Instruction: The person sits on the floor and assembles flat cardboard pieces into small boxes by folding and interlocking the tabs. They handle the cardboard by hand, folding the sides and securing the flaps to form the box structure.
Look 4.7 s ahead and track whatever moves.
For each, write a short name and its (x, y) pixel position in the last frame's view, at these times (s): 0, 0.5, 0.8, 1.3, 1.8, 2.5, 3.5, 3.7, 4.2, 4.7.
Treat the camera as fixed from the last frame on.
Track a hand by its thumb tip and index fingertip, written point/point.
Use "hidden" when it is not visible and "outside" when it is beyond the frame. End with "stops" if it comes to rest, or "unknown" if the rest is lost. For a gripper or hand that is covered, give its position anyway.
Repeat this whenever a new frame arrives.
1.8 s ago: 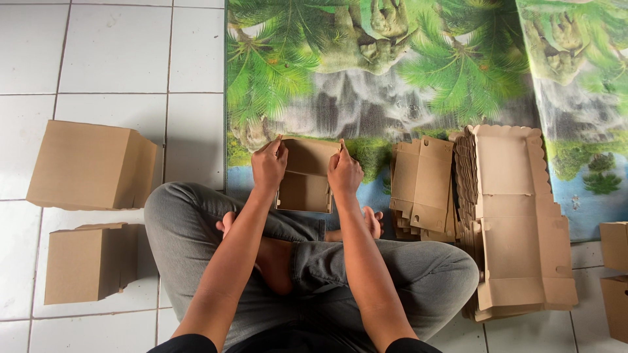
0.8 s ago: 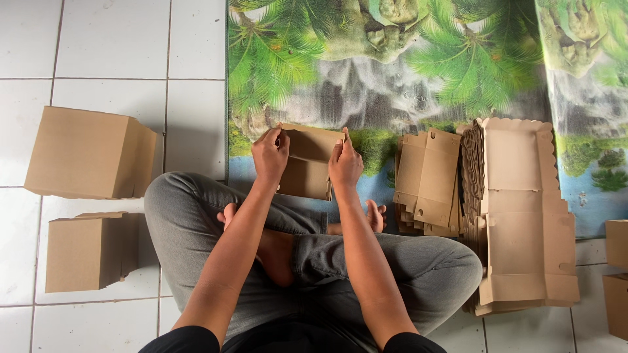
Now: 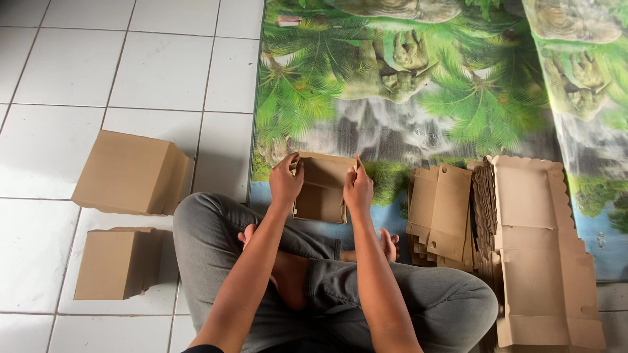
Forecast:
small folded cardboard box: (322, 188) (323, 184) (318, 183) (314, 180) (318, 178) (321, 171) stops
left hand: (299, 162)/(298, 154) (301, 174)/(294, 170) (297, 168)/(299, 158) (276, 154)/(273, 154) (299, 179)/(289, 177) (296, 175)/(292, 176) (296, 180)/(294, 172) (297, 179)/(295, 168) (300, 178)/(298, 152) (302, 180)/(301, 147)
right hand: (353, 169)/(358, 154) (350, 180)/(352, 182) (351, 177)/(347, 173) (360, 174)/(357, 170) (341, 189)/(348, 187) (342, 185)/(351, 183) (343, 187)/(346, 177) (343, 188)/(348, 171) (342, 189)/(350, 158) (342, 190)/(347, 155)

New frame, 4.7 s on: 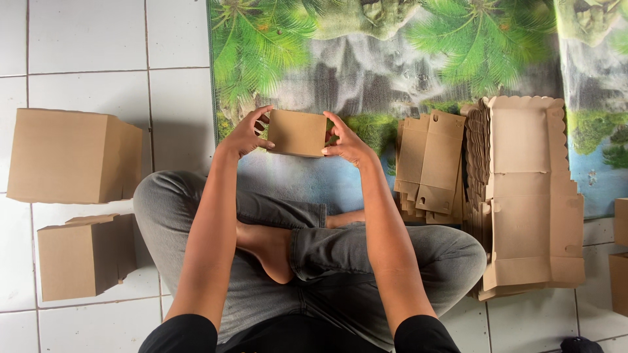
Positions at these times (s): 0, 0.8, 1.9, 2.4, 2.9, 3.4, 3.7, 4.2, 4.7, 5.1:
left hand: (276, 148)/(270, 108) (272, 122)/(267, 104) (261, 112)/(262, 108) (268, 126)/(266, 116) (268, 125)/(267, 114) (270, 127)/(268, 118) (268, 125)/(264, 117) (269, 127)/(266, 121) (270, 126)/(269, 119) (260, 119)/(255, 112)
right hand: (322, 155)/(325, 113) (320, 135)/(330, 109) (338, 121)/(337, 115) (324, 130)/(326, 116) (322, 130)/(329, 118) (322, 130)/(323, 120) (323, 130)/(326, 121) (323, 131)/(324, 124) (322, 131)/(324, 122) (338, 128)/(340, 123)

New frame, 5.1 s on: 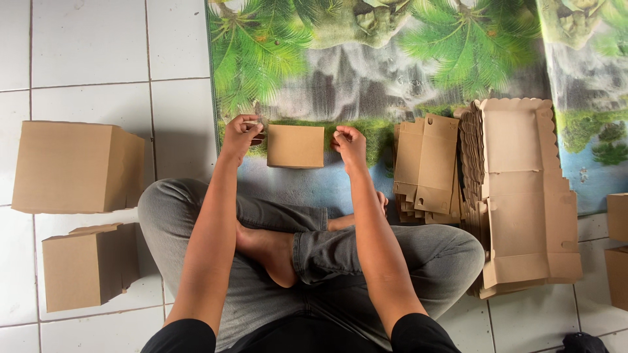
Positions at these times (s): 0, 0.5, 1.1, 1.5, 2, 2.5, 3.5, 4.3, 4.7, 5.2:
small folded cardboard box: (295, 146) (296, 146) (295, 144) (332, 116) (183, 136) (162, 151) hidden hidden hidden hidden
flat scalloped cardboard box blank: (519, 191) (519, 191) (519, 191) (519, 191) (519, 191) (519, 191) (519, 191) (552, 184) (534, 200) (540, 198)
left hand: (259, 126)/(254, 119) (274, 140)/(268, 126) (271, 140)/(259, 132) (308, 121)/(300, 106) (168, 176)/(163, 163) (156, 194)/(143, 181) (191, 266)/(187, 265) (481, 311)/(492, 318) (511, 287)/(522, 274) (494, 259)/(500, 244)
right hand: (336, 132)/(337, 127) (321, 140)/(325, 131) (327, 138)/(326, 138) (360, 128)/(362, 124) (218, 121)/(208, 104) (190, 131)/(173, 115) (327, 188)/(321, 172) (522, 226)/(519, 220) (514, 253)/(510, 241) (532, 251)/(532, 246)

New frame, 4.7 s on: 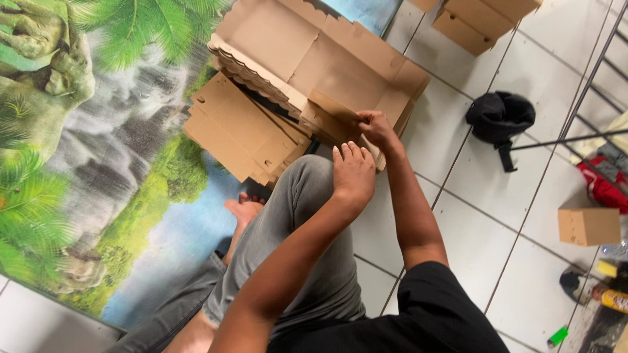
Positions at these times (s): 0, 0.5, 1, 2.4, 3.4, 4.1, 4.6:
flat scalloped cardboard box blank: (329, 71) (329, 66) (302, 54) (46, 251) (44, 218) (51, 220) (39, 220)
left hand: (363, 174)/(363, 152) (347, 153)/(342, 134) (356, 158)/(348, 143) (90, 297)/(66, 291) (114, 237)/(79, 232) (144, 271)/(127, 247) (94, 270)/(82, 273)
right hand: (360, 128)/(348, 122) (366, 113)/(361, 111) (369, 70)/(367, 61) (136, 264)/(116, 250) (159, 240)/(127, 217) (171, 240)/(138, 232) (143, 196)/(137, 181)

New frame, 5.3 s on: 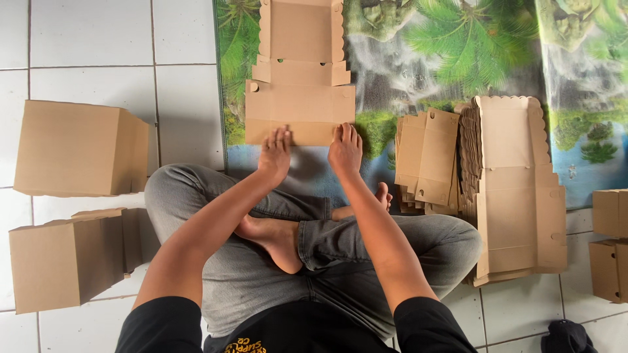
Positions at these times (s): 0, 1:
left hand: (280, 158)/(287, 132) (275, 174)/(269, 136)
right hand: (336, 139)/(339, 128) (324, 155)/(334, 137)

